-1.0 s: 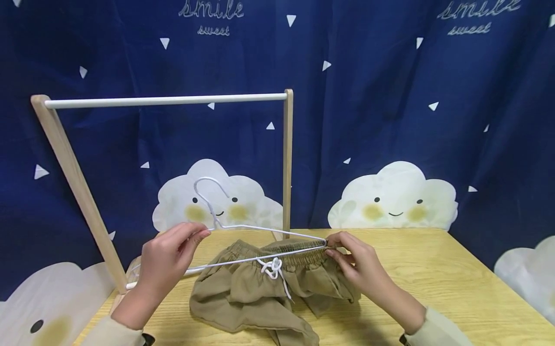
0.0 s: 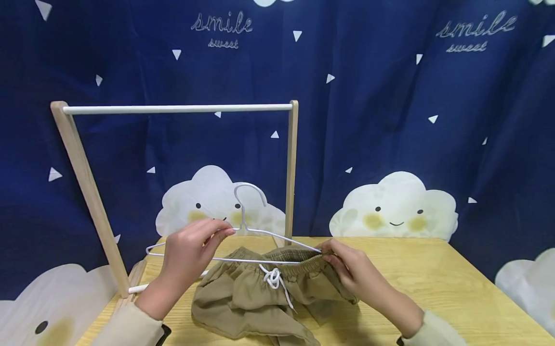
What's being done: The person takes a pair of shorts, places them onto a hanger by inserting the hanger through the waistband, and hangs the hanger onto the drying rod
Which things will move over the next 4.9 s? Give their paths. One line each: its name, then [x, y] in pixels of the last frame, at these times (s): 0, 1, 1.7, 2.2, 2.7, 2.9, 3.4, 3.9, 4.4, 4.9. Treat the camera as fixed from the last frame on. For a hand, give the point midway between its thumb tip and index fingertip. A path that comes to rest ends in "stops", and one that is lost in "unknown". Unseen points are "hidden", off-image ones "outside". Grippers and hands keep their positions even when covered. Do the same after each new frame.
white wire hanger: [245, 230] [268, 237] [274, 239] [281, 239] [297, 228] [297, 228] [297, 229] [298, 229] [300, 233] [292, 241]
left hand: [235, 232] [257, 238] [263, 239] [246, 237] [209, 237] [230, 250] [274, 271] [257, 282] [229, 267] [213, 262]
right hand: [325, 256] [313, 248] [312, 250] [317, 250] [330, 248] [330, 248] [330, 250] [331, 250] [332, 251] [327, 258]

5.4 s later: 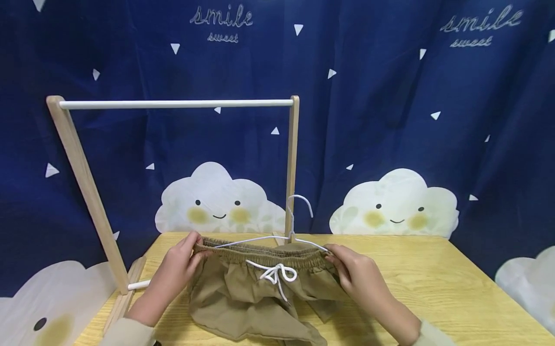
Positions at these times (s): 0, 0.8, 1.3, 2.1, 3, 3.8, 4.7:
white wire hanger: [290, 238] [289, 238] [289, 238] [284, 234] [281, 223] [295, 224] [298, 219]
khaki drawstring shorts: [267, 293] [269, 297] [274, 298] [277, 300] [279, 294] [284, 296] [280, 293]
left hand: [208, 250] [226, 243] [240, 237] [242, 245] [226, 240] [232, 241] [230, 246]
right hand: [327, 255] [328, 252] [327, 251] [330, 254] [352, 255] [353, 253] [355, 244]

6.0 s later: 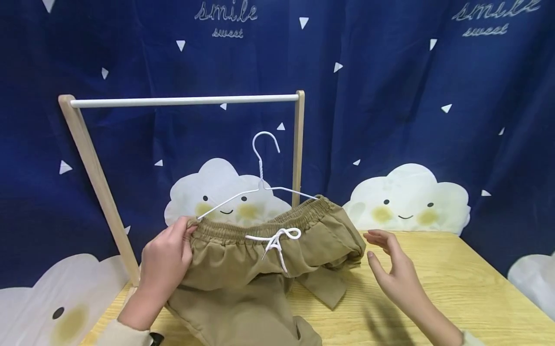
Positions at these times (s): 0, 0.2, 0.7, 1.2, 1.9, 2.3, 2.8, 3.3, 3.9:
white wire hanger: [262, 188] [253, 189] [221, 180] [192, 174] [181, 152] [168, 140] [177, 125] [201, 133] hidden
khaki drawstring shorts: [265, 269] [258, 268] [239, 260] [227, 255] [226, 246] [216, 239] [217, 233] [229, 236] hidden
left hand: [195, 226] [184, 224] [157, 226] [133, 226] [122, 209] [108, 196] [117, 173] [140, 174] unknown
right hand: [371, 242] [371, 243] [367, 245] [361, 247] unknown

